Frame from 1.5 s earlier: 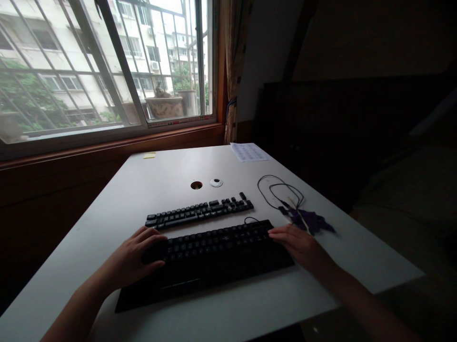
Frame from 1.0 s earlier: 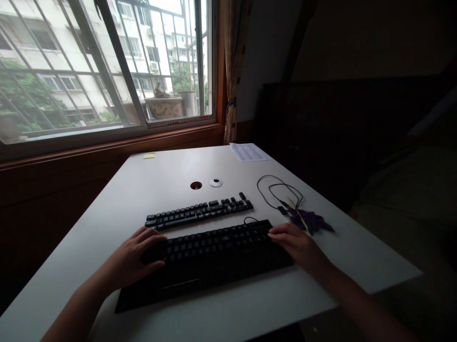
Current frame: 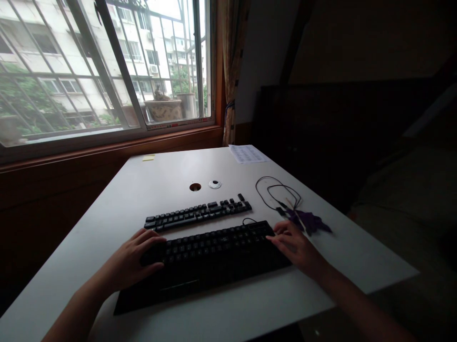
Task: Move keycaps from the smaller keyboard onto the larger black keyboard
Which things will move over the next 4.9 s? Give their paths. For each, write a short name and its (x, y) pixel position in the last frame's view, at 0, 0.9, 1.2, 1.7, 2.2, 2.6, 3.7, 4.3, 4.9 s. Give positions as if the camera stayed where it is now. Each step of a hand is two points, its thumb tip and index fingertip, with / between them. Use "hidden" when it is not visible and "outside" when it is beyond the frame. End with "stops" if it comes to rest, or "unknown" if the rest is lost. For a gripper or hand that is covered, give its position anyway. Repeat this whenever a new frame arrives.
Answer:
right hand: (276, 241)/(268, 239) (279, 240)/(269, 235) (279, 240)/(270, 236) (279, 242)/(269, 237) (279, 241)/(269, 237) (279, 241)/(269, 236) (277, 252)/(263, 242) (275, 259)/(260, 249) (276, 260)/(260, 245)

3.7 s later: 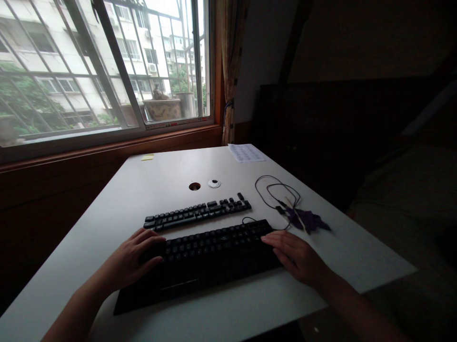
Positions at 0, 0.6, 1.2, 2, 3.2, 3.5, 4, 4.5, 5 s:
long black keycap: (240, 196) (240, 196) (240, 196) (240, 196) (240, 196) (239, 193) (241, 191) (274, 232) (279, 238)
right hand: (277, 251)/(262, 241) (275, 258)/(260, 247) (275, 258)/(259, 244) (275, 259)/(260, 244) (243, 196)/(236, 191) (243, 195)/(237, 191) (244, 194)/(239, 189) (280, 236)/(272, 226) (284, 241)/(275, 233)

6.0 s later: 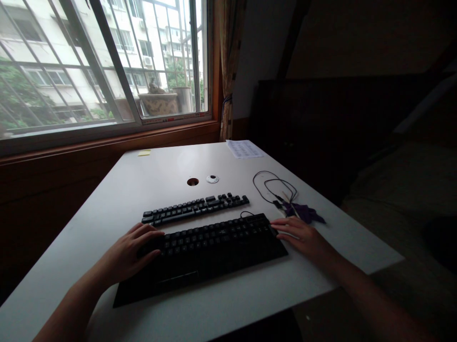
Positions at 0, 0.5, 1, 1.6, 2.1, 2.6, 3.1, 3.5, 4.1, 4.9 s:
right hand: (280, 234)/(270, 227) (279, 233)/(268, 230) (279, 225)/(273, 220) (275, 226)/(269, 215) stops

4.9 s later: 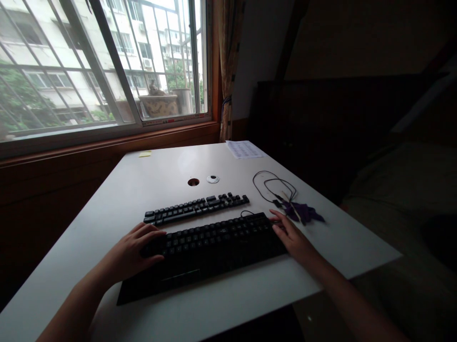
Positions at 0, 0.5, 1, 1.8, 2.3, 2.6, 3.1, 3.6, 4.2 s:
wide black keycap: (149, 214) (149, 214) (149, 214) (149, 214) (149, 214) (150, 213) (131, 215) (129, 234) (127, 270)
left hand: (159, 253)/(166, 235) (159, 252)/(166, 234) (160, 253)/(167, 235) (137, 222)/(139, 219) (148, 214)/(149, 211) (151, 214)/(153, 212) (132, 219)/(133, 216) unknown

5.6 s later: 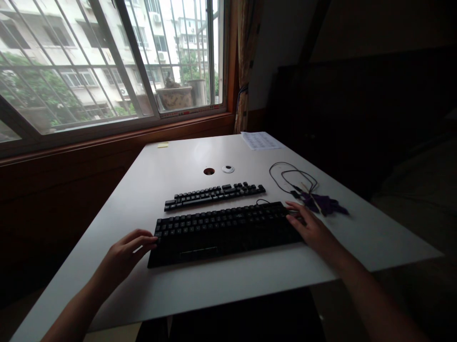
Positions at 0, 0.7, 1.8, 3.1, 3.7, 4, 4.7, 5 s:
left hand: (152, 246)/(157, 243) (152, 246)/(154, 243) (154, 245)/(157, 241) (162, 244)/(157, 243) (163, 238)/(156, 244) (161, 241)/(157, 245) (155, 262)/(162, 244) (157, 256)/(162, 245)

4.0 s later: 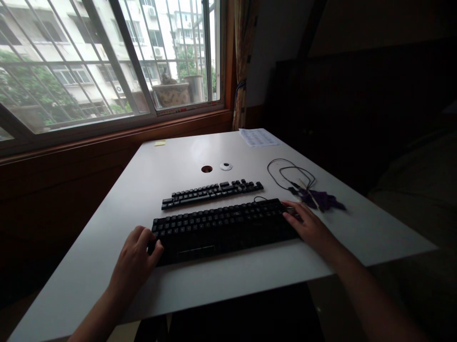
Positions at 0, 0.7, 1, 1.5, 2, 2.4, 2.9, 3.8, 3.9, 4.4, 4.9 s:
left hand: (159, 240)/(154, 244) (153, 261)/(160, 243) (155, 255)/(160, 244) (156, 253)/(162, 246) (156, 253)/(163, 248) (151, 241)/(149, 239) (151, 239)/(149, 230) stops

